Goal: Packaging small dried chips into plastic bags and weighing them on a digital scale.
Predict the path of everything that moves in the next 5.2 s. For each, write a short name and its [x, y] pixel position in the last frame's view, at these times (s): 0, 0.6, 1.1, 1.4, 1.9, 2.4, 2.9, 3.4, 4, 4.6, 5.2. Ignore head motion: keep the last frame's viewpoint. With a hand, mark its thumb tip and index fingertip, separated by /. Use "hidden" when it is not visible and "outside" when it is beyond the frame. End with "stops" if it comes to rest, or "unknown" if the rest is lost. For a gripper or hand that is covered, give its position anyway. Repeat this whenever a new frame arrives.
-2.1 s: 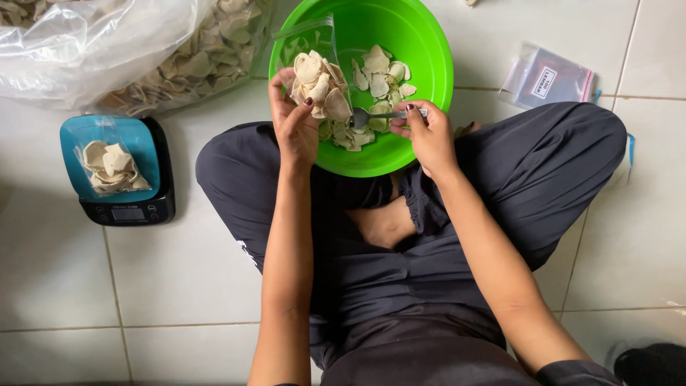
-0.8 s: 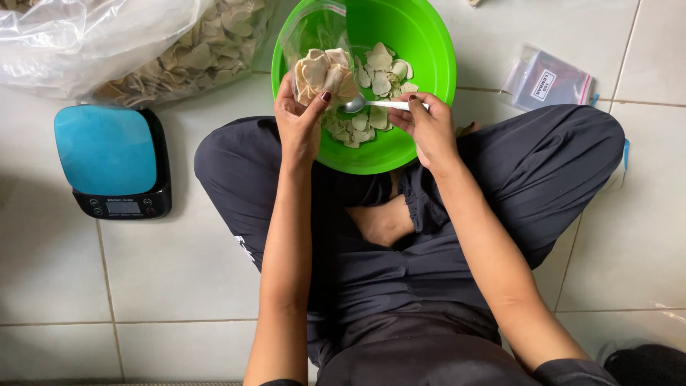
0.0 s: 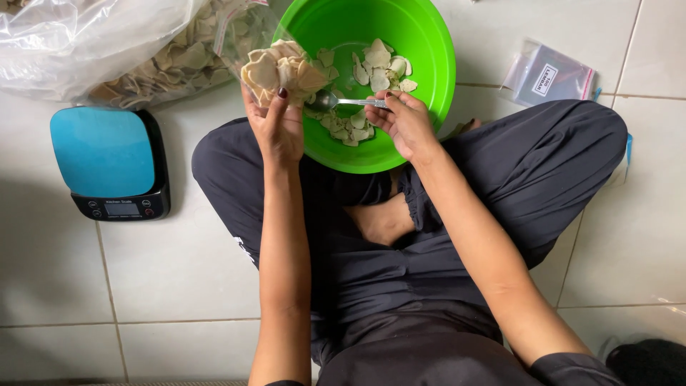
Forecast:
small clear bag filled with chips: [274, 66] [277, 65] [276, 66] [278, 67] [277, 67] [278, 66] [328, 73] [299, 73] [275, 76] [268, 77] [312, 76]
metal spoon: [349, 102] [357, 89] [354, 89] [350, 78] [351, 98] [360, 90] [430, 57] [400, 72] [343, 82] [348, 72] [391, 76]
left hand: [283, 96]/[252, 64] [285, 94]/[253, 64] [284, 92]/[252, 63] [284, 94]/[251, 64] [283, 93]/[254, 64] [287, 93]/[253, 61] [339, 104]/[306, 58] [315, 96]/[280, 66] [298, 94]/[258, 75] [290, 93]/[246, 77] [327, 96]/[290, 59]
right hand: [388, 99]/[380, 95] [390, 88]/[380, 80] [382, 88]/[371, 84] [371, 91]/[364, 81] [385, 95]/[375, 91] [403, 86]/[393, 83] [499, 70]/[479, 59] [426, 76]/[419, 67] [379, 84]/[368, 80] [387, 77]/[376, 72] [447, 89]/[433, 80]

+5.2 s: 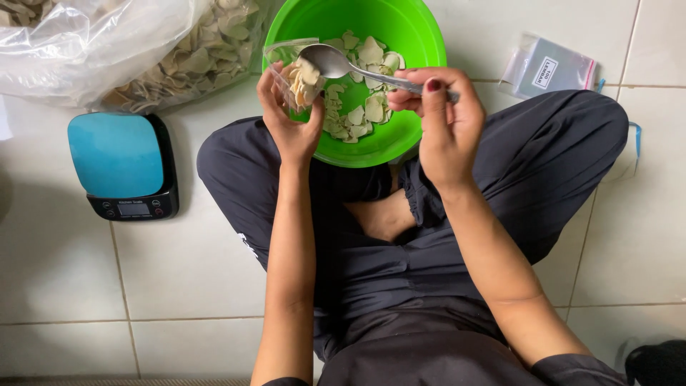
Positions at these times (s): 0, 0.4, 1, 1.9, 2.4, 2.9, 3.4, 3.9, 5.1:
small clear bag filled with chips: [298, 79] [209, 94] [95, 160] [95, 153] [82, 156] [82, 156] [82, 156] [112, 152] [353, 81]
metal spoon: [370, 75] [397, 63] [422, 72] [423, 71] [414, 76] [400, 89] [400, 91] [401, 100] hidden
left hand: [318, 99]/[278, 65] [244, 99]/[198, 86] [106, 171]/[76, 152] [93, 159]/[62, 136] [193, 92]/[106, 75] [219, 90]/[147, 61] [204, 91]/[147, 66] [80, 148]/[75, 153] [331, 84]/[322, 85]
right hand: [426, 85]/[412, 76] [462, 75]/[450, 67] [474, 75]/[462, 72] [478, 72]/[464, 70] [454, 75]/[448, 72] [433, 83]/[427, 81] [433, 85]/[428, 84] [426, 100]/[422, 96] [340, 110]/[369, 46]

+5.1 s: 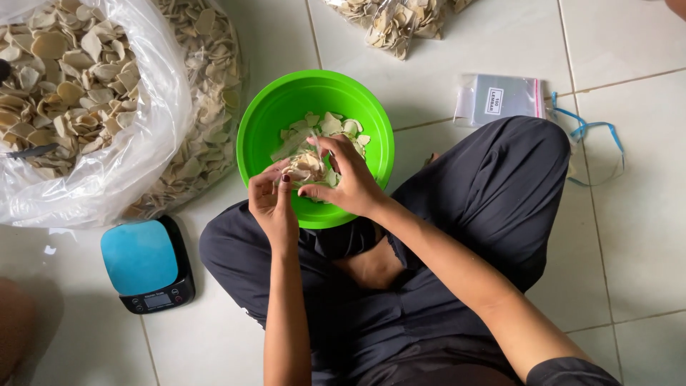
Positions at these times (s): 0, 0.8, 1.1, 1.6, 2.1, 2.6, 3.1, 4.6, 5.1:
small clear bag filled with chips: [303, 166] [318, 78] [402, 3] [462, 17] [458, 12] [454, 21] stops
metal spoon: hidden hidden hidden outside [528, 11] [439, 93] [356, 169] [340, 203] [341, 200]
left hand: [289, 172]/[282, 174] [261, 173]/[249, 166] [261, 170]/[251, 163] [257, 167]/[249, 161] [257, 164]/[249, 157] [255, 164]/[243, 160] [254, 177]/[242, 173] [340, 207]/[342, 196] [338, 207]/[341, 198]
right hand: [298, 191]/[310, 137] [336, 71]/[343, 56] outside [479, 13]/[469, 1] outside outside [411, 120]/[412, 111] [591, 127]/[583, 120] [538, 109]/[539, 106]

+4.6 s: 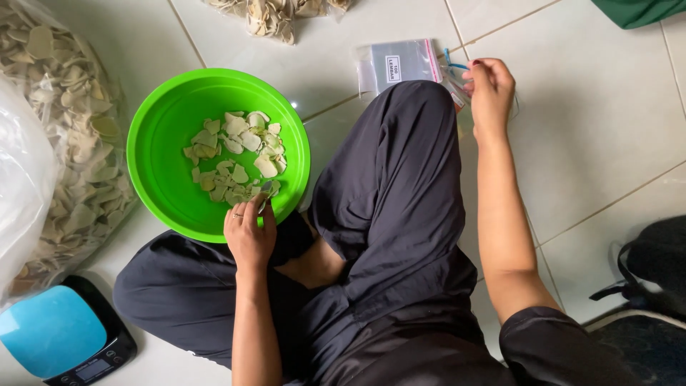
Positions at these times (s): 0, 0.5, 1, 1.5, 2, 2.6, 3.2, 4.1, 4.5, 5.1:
metal spoon: [264, 200] [263, 197] [263, 197] [252, 198] [251, 210] hidden hidden [270, 192] [267, 191] [248, 184]
small clear plastic bag: hidden [398, 62] [404, 61] [391, 12] [230, 199] [229, 204] [213, 189] [225, 201] [221, 202] [206, 192]
left hand: [266, 204]/[263, 193] [263, 205]/[263, 195] [262, 206]/[262, 195] [255, 203]/[251, 191] [251, 206]/[247, 203] [242, 209]/[235, 202] [217, 206]/[195, 227] [212, 210]/[196, 215] [208, 214]/[195, 216] [193, 204]/[160, 198]
right hand: [476, 68]/[469, 64] [436, 62]/[436, 58] [447, 53]/[442, 50] [428, 33]/[421, 11] [245, 194]/[236, 199] [239, 216]/[231, 215] [220, 175]/[223, 147] [245, 194]/[243, 183] [239, 196]/[237, 188] [223, 207]/[199, 189]

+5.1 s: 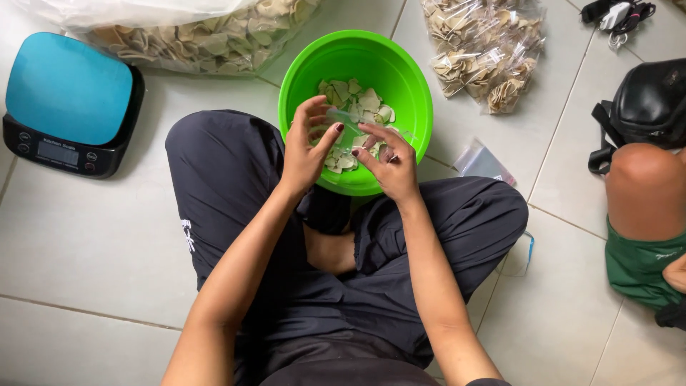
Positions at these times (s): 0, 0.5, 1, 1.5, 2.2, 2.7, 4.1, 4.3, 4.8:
metal spoon: [390, 155] [404, 152] [407, 153] [408, 154] [410, 149] [414, 143] [412, 142] [421, 136] [434, 132]
small clear plastic bag: [357, 129] [359, 117] [368, 123] [375, 133] [376, 122] [375, 113] [374, 123] [374, 119] [357, 124]
left hand: [340, 125]/[323, 97] [342, 116]/[335, 117] [369, 180]/[365, 101] [362, 159]/[371, 100] [361, 150]/[372, 102] [372, 135]/[349, 80] [363, 147]/[384, 96] [356, 139]/[369, 97] [345, 147]/[342, 105]
right hand: [352, 149]/[360, 123] [377, 145]/[384, 118] [387, 152]/[383, 119] [386, 150]/[392, 122] [374, 148]/[389, 107] [396, 136]/[388, 119] [374, 144]/[391, 113] [405, 132]/[406, 114] [462, 130]/[450, 129]

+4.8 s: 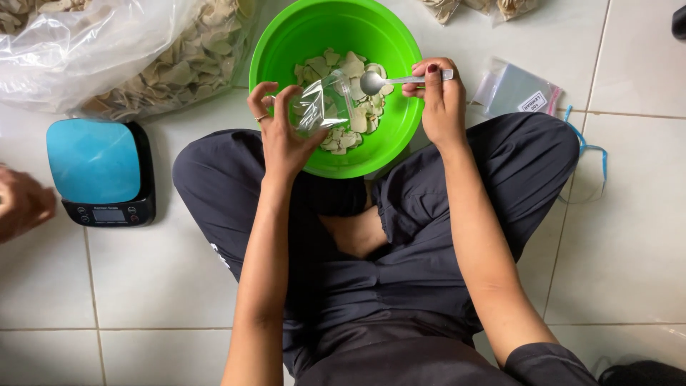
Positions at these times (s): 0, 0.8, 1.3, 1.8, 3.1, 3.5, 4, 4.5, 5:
metal spoon: [403, 80] [379, 120] [378, 103] [370, 112] [367, 124] [403, 107] [391, 93] [335, 100] [386, 61]
small clear plastic bag: [323, 103] [319, 105] [314, 98] [305, 96] [310, 92] [309, 92] [310, 107] [309, 99] [295, 98]
left hand: [322, 130]/[297, 90] [340, 130]/[296, 91] [337, 124]/[291, 87] [325, 120]/[278, 88] [321, 117]/[277, 86] [322, 115]/[277, 86] [325, 126]/[289, 92] [300, 128]/[261, 84] [267, 119]/[271, 93]
right hand: [431, 67]/[420, 70] [385, 105]/[380, 113] [402, 95]/[392, 94] [401, 115]/[387, 109] [409, 122]/[386, 119] [455, 107]/[428, 103] [451, 94]/[423, 87] [375, 101]/[359, 94] [426, 85]/[417, 70]

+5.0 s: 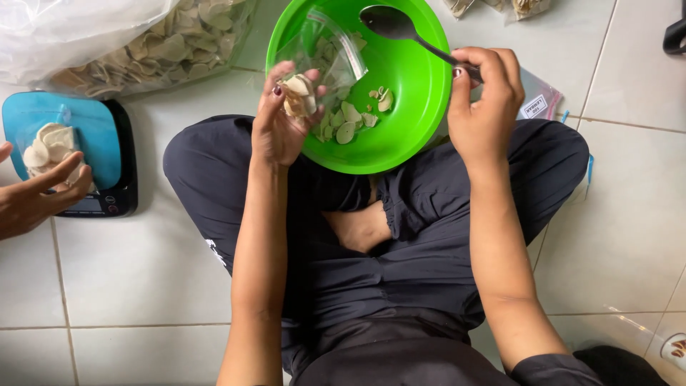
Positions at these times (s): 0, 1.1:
metal spoon: [422, 43] [359, 124]
right hand: [461, 73]/[456, 56] [380, 129]/[370, 122]

